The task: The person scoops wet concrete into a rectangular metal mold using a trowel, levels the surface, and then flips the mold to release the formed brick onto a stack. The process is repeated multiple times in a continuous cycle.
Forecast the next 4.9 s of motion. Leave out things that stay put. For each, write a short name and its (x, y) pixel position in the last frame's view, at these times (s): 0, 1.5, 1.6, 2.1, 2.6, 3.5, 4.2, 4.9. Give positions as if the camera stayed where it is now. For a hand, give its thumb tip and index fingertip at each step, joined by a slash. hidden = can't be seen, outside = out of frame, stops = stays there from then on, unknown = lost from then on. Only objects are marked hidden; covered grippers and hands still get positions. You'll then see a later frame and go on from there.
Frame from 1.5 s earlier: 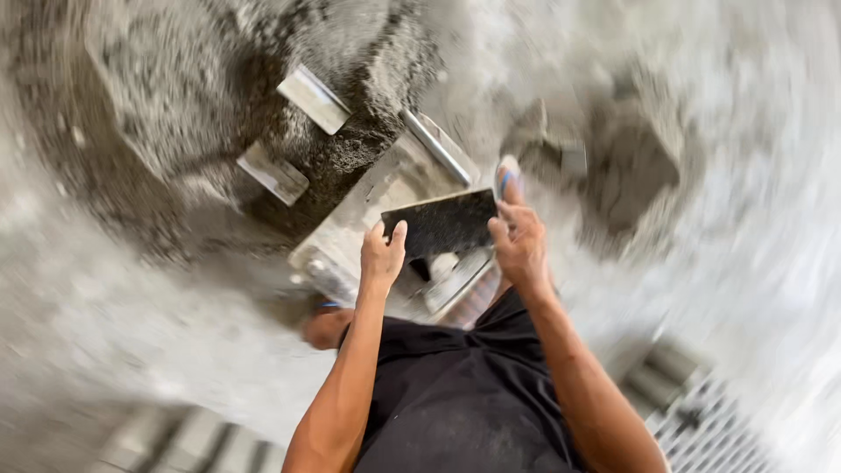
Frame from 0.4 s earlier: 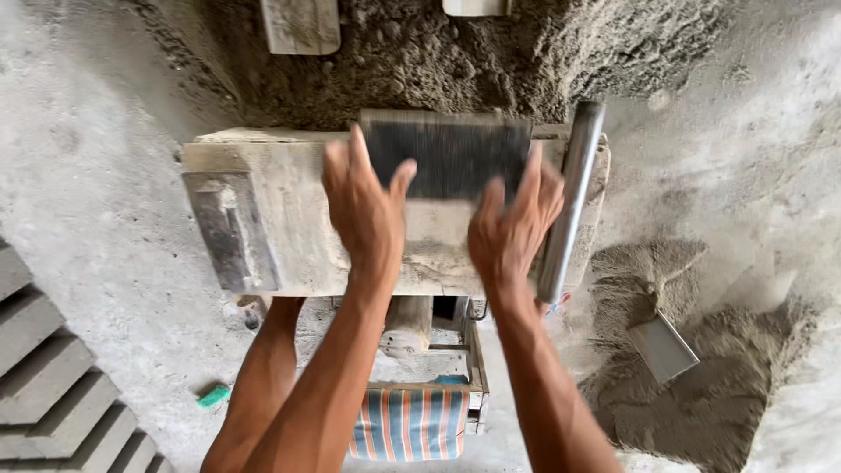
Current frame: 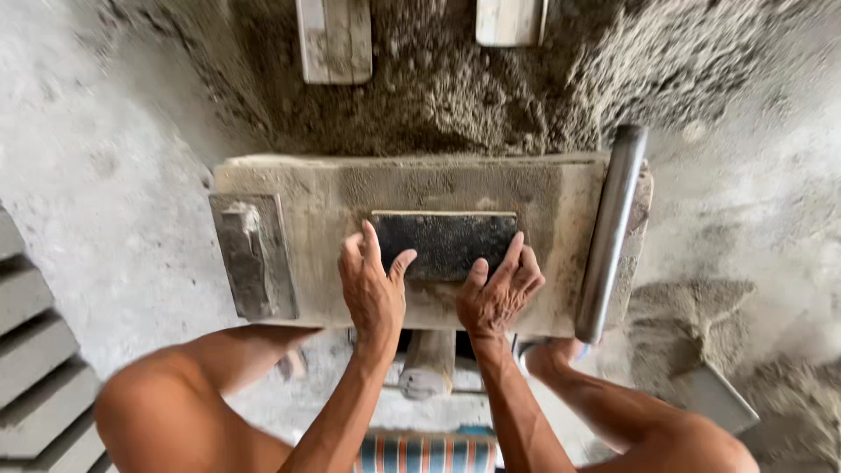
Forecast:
black rectangular base plate: (443, 244) (447, 279) stops
rectangular metal brick mold: (463, 349) (442, 335) (437, 346) (448, 338) (454, 257) stops
narrow metal scraper plate: (334, 39) (334, 39) (334, 39) (334, 39) (334, 39) outside outside (379, 23)
narrow metal scraper plate: (511, 22) (511, 22) (511, 22) (511, 22) (511, 22) outside outside (525, 9)
left hand: (416, 258)/(369, 233) (362, 322)/(358, 325) (360, 329)/(354, 335) (293, 335)/(322, 341) (290, 206)/(317, 223) outside outside (374, 51)/(371, 69)
right hand: (487, 271)/(521, 242) (515, 336)/(515, 339) (518, 344)/(520, 350) (601, 347)/(567, 350) (607, 239)/(592, 233) outside (698, 8)/(692, 12) (526, 37)/(521, 68)

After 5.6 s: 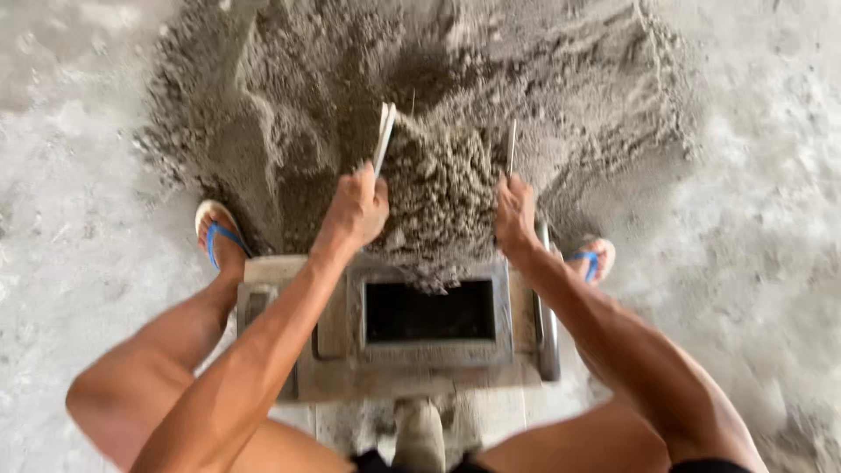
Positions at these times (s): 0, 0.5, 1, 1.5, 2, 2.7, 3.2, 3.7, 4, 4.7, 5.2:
narrow metal scraper plate: (382, 145) (401, 202) (429, 243) (433, 190) (367, 189) (387, 255) (451, 277) (381, 258) (393, 272) (390, 268) (322, 211)
narrow metal scraper plate: (510, 155) (504, 220) (482, 352) (451, 317) (414, 224) (489, 266) (439, 363) (449, 283) (471, 264) (463, 320) (537, 211)
left hand: (379, 190)/(377, 191) (383, 262)/(381, 251) (400, 278)/(406, 270) (399, 232)/(412, 222) (362, 190)/(356, 189) (390, 330)/(376, 306) (416, 300)/(445, 288) (370, 310)/(362, 285) (403, 342)/(381, 311) (364, 306)/(386, 276) (316, 232)/(304, 214)
right hand: (502, 200)/(502, 202) (521, 240)/(507, 268) (524, 350)/(517, 349) (504, 317)/(488, 309) (431, 226)/(447, 230) (511, 319)/(491, 287) (487, 356)/(475, 358) (509, 299)/(475, 290) (500, 326)/(492, 312) (523, 345)/(505, 340) (532, 236)/(548, 233)

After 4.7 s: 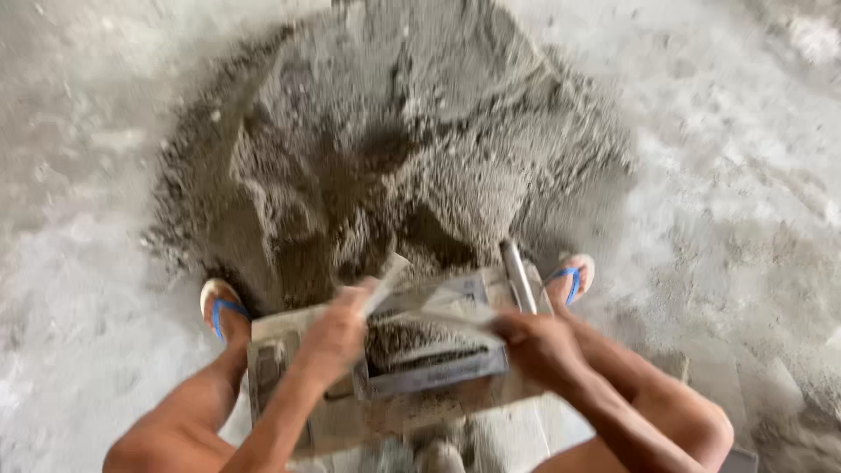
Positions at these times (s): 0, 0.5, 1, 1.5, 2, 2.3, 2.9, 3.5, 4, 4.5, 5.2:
narrow metal scraper plate: (381, 289) (318, 252) (390, 234) (387, 243) stops
narrow metal scraper plate: (453, 325) (504, 225) (442, 220) (453, 227) stops
wooden tamper block: outside outside outside outside outside outside outside (398, 318) (431, 323) (435, 322) (423, 318)
steel pipe: (520, 289) (520, 289) (520, 289) (520, 289) (520, 289) (520, 289) (520, 289) (520, 289) (539, 294) (585, 318) (468, 377)
left hand: (361, 321)/(377, 294) (312, 272)/(300, 259) (377, 246)/(370, 244) (323, 321)/(339, 326) (162, 436)/(171, 432) outside outside (443, 332)/(409, 299) (496, 335)/(469, 295) (491, 339)/(468, 300) (401, 376)/(387, 308)
right hand: (509, 335)/(493, 335) (504, 245)/(517, 241) (464, 232)/(466, 225) (516, 303)/(511, 311) (368, 296)/(392, 328) outside outside (531, 291)/(541, 282) (532, 291)/(545, 290) (561, 263)/(557, 253) (447, 352)/(454, 376)

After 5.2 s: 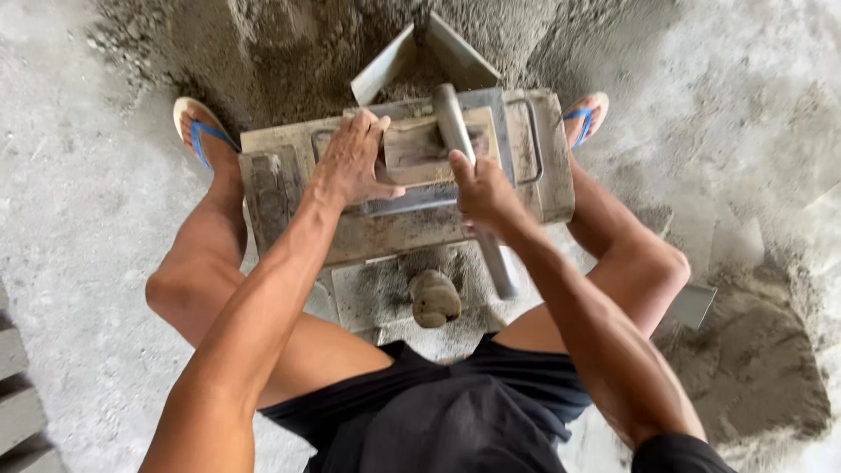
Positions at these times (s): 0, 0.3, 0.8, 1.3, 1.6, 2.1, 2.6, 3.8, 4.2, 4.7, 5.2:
wooden tamper block: (423, 148) (425, 152) (424, 156) (433, 150) (433, 150) (421, 158) (421, 150) (444, 136) (371, 145) (136, 404) outside
steel pipe: (474, 191) (517, 103) (489, 144) (479, 192) (479, 193) (487, 103) (463, 123) (516, 141) stops
left hand: (400, 200)/(386, 127) (399, 203)/(385, 130) (397, 207)/(384, 133) (399, 204)/(387, 127) (396, 205)/(387, 128) (403, 208)/(384, 132) (394, 211)/(384, 134) (458, 170)/(449, 132) (399, 170)/(386, 123) (187, 365)/(162, 358) (150, 310)/(121, 308)
right hand: (456, 163)/(459, 192) (461, 149)/(468, 169) (464, 154)/(457, 179) (449, 152)/(451, 192) (455, 160)/(453, 193) (470, 122)/(463, 147) (450, 137)/(452, 164) (507, 147)/(491, 131) (425, 154)/(409, 129) (167, 384)/(153, 363) (118, 368)/(96, 342)

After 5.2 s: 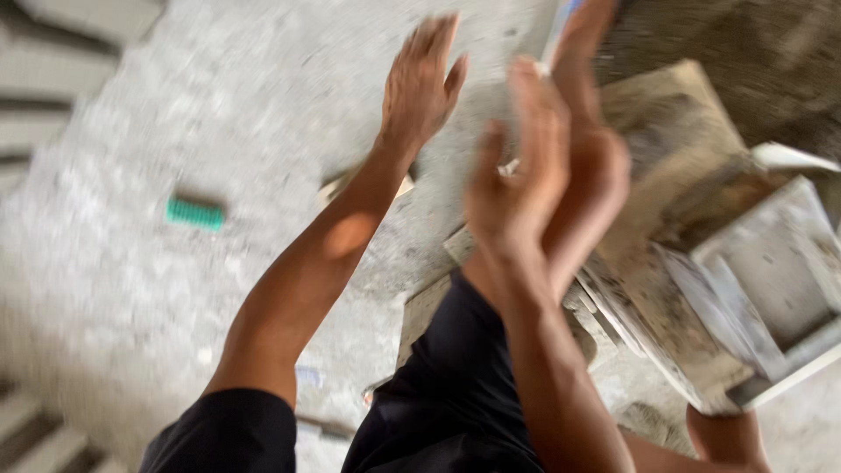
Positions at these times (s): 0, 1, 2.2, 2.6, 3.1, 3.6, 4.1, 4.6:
wide metal trowel plate: outside outside (592, 440) outside outside outside (802, 284) (818, 326)
left hand: (468, 66)/(457, 30) (836, 385)/outside outside outside outside (812, 260)/outside (833, 185)/outside (814, 254)/outside
right hand: (504, 130)/(522, 81) outside (579, 422)/(571, 416) outside outside (784, 373)/(782, 380) (809, 294)/outside (815, 331)/outside

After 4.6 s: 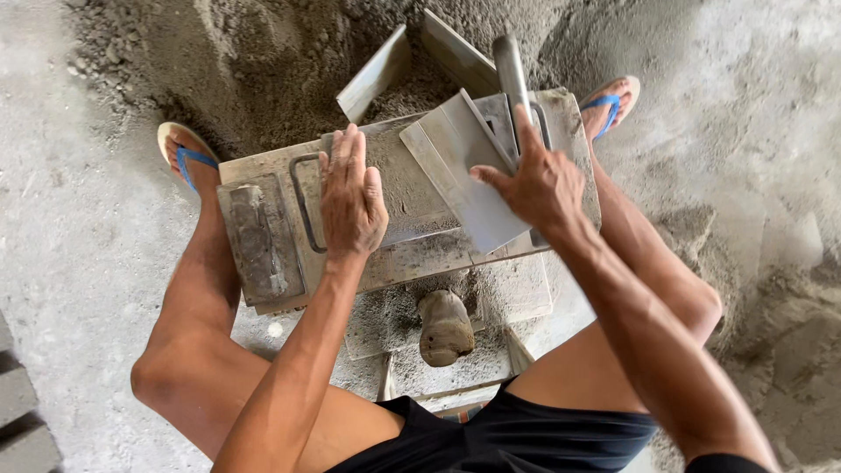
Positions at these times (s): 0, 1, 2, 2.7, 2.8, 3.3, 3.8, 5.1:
wide metal trowel plate: (469, 171) (522, 124) (392, 195) (542, 97) (491, 124) (475, 154) (348, 195) (743, 299)
left hand: (374, 176)/(363, 138) (367, 168)/(362, 130) (310, 190)/(307, 145) (377, 175)/(367, 135) (376, 174)/(369, 135) (366, 174)/(358, 135) (307, 172)/(308, 121) (762, 203)/(739, 201)
right hand: (474, 174)/(521, 115) (537, 139)/(558, 124) (404, 205)/(436, 161) (541, 123)/(556, 103) (519, 136)/(531, 110) (498, 163)/(508, 146) (369, 218)/(372, 201) (785, 247)/(779, 246)

